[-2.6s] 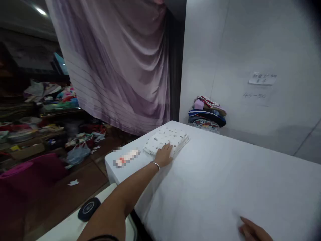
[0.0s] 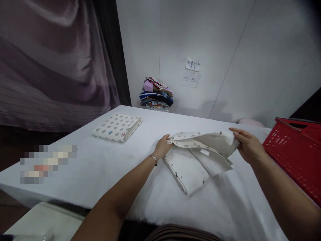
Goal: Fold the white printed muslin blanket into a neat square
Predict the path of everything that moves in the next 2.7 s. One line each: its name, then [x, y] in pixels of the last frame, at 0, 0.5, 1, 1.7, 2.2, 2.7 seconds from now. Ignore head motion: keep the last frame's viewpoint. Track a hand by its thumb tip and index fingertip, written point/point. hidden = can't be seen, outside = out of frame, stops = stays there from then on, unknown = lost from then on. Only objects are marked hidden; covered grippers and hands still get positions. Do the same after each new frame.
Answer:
white printed muslin blanket: [199, 158] [209, 160] [205, 150] [182, 157] [188, 176] [194, 121]
left hand: [173, 143]/[170, 135] [175, 142]/[177, 143] [172, 117]/[176, 109] [174, 150]/[176, 148] [130, 131]/[130, 128] [190, 76]/[188, 65]
right hand: [233, 133]/[231, 129] [277, 127]/[277, 122] [287, 144]/[285, 141] [199, 158]/[200, 149] [232, 177]/[227, 180] [242, 144]/[239, 142]

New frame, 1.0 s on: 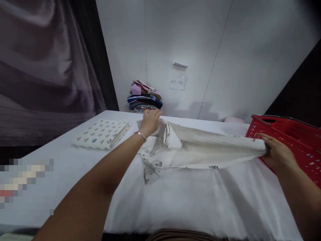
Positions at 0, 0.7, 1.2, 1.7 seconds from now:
white printed muslin blanket: [193, 150] [172, 159] [178, 178] [181, 123]
left hand: [159, 120]/[163, 112] [164, 153]/[165, 151] [115, 138]/[116, 134] [174, 80]/[171, 70]
right hand: [260, 138]/[258, 135] [188, 159]/[189, 149] [217, 173]/[214, 176] [226, 141]/[223, 139]

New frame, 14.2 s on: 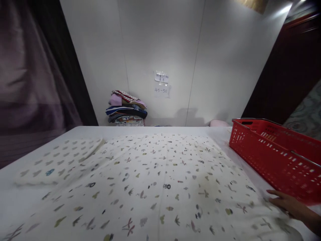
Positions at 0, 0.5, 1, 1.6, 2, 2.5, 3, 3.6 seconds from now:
white printed muslin blanket: hidden [165, 173] [165, 169] [152, 185] [151, 189] [150, 193] [151, 193] [153, 191]

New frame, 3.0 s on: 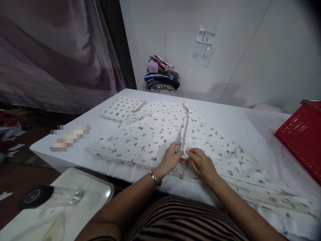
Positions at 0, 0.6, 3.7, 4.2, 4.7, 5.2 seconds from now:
white printed muslin blanket: [181, 142] [183, 141] [214, 139] [191, 148] [189, 151] [194, 152]
left hand: [185, 152]/[183, 145] [188, 152]/[188, 145] [202, 99]/[200, 99] [209, 134]/[205, 133] [210, 159]/[210, 154] [158, 147]/[156, 146]
right hand: [191, 159]/[183, 152] [194, 159]/[186, 152] outside [277, 124]/[273, 119] [217, 161]/[216, 164] [244, 177]/[238, 175]

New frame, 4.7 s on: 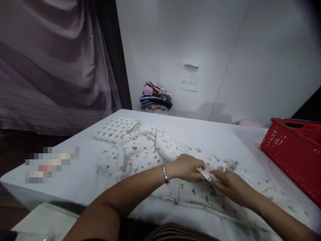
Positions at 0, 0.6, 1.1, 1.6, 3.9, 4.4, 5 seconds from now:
white printed muslin blanket: [183, 171] [189, 172] [183, 172] [184, 173] [176, 174] stops
left hand: [204, 178]/[203, 172] [152, 168]/[150, 168] [143, 187]/[144, 177] [138, 185]/[140, 185] [135, 191]/[136, 192] [151, 188]/[150, 191] [133, 195]/[125, 183]
right hand: [211, 179]/[210, 183] [240, 196]/[234, 194] [231, 195]/[229, 192] [235, 197]/[232, 192] [192, 192]/[189, 190] [149, 176]/[149, 179] [150, 179]/[152, 186]

